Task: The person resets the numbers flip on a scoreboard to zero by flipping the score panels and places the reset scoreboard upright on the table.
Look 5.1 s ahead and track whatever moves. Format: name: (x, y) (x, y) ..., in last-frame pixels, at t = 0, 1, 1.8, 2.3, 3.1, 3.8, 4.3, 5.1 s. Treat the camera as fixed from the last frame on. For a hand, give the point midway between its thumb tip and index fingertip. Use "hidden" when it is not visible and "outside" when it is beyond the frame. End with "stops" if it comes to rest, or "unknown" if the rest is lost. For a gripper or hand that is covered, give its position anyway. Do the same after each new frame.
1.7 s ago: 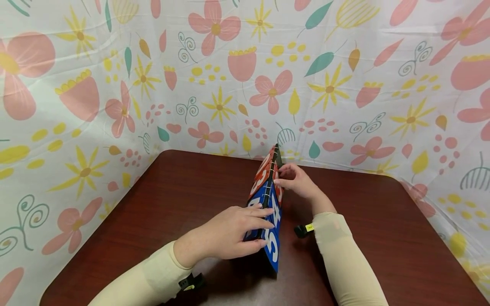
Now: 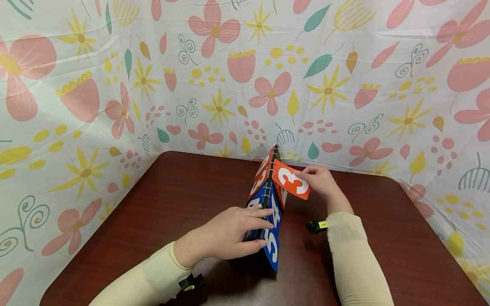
orange 3/2 score card: (291, 180) (293, 158) (251, 154) (246, 159) (248, 156) (247, 163) (258, 184) (258, 184)
right hand: (305, 175) (308, 145) (271, 171) (270, 172) (268, 166) (267, 169) (269, 171) (291, 185)

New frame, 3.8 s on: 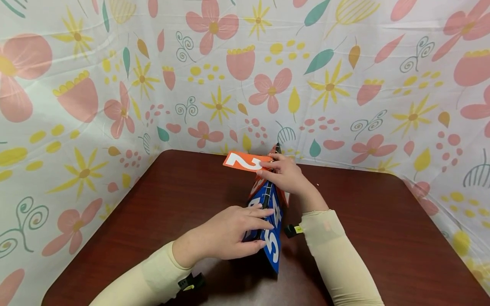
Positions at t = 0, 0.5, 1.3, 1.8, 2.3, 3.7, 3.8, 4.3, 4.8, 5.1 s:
orange 3/2 score card: (247, 162) (258, 183) (258, 183) (258, 183) (258, 183) (258, 183) (258, 183) (258, 183) (258, 183) hidden
orange 2/1 score card: hidden hidden (286, 190) (287, 189) (297, 178) (284, 146) (283, 147) (269, 156) (247, 166) (255, 183)
right hand: (267, 168) (269, 170) (292, 184) (295, 184) (317, 174) (293, 155) (286, 161) (280, 167) (271, 170) (272, 172)

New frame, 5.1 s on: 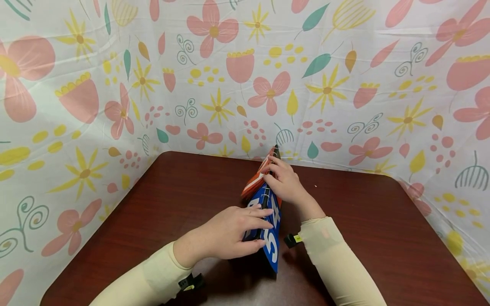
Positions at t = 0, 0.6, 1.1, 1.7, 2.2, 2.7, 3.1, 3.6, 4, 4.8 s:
blue 4/3 score card: (274, 214) (274, 214) (280, 215) (287, 213) (288, 211) (286, 213) (293, 210) (295, 209) (295, 198) (263, 173)
right hand: (271, 173) (283, 172) (281, 191) (287, 196) (286, 195) (281, 189) (289, 187) (299, 191) (312, 177) (287, 168)

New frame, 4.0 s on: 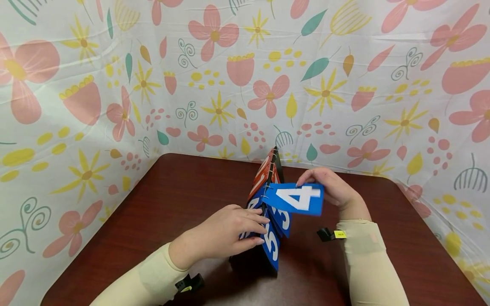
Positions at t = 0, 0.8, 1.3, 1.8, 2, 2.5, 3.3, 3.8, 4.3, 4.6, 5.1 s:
blue 4/3 score card: (295, 198) (263, 174) (254, 171) (242, 187) (255, 200) stops
right hand: (311, 178) (287, 169) (269, 183) (267, 185) (268, 183) (282, 196) (280, 198) (282, 198) (289, 202) stops

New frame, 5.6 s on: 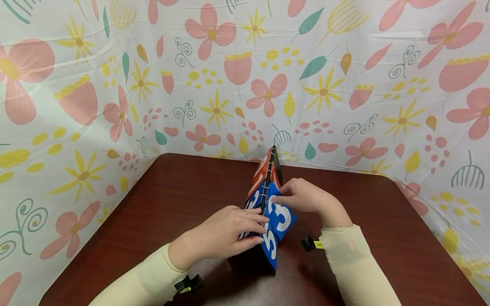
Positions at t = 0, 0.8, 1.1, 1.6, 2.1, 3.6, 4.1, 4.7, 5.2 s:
blue 3/2 score card: (281, 214) (290, 211) (292, 205) (294, 189) (286, 177) (259, 170) (256, 169) (259, 168) (243, 171)
right hand: (282, 203) (295, 203) (299, 196) (312, 175) (305, 166) (268, 186) (265, 186) (266, 182) (260, 183)

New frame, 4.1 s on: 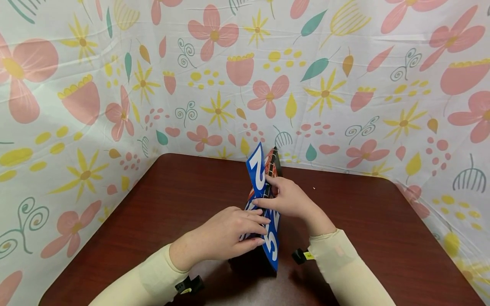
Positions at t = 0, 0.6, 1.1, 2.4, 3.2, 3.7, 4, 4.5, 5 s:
blue 3/2 score card: (257, 170) (261, 169) (245, 172) (253, 201) stops
right hand: (266, 187) (268, 183) (261, 183) (265, 189) (279, 185) (280, 182) (282, 178) (283, 180) (285, 187)

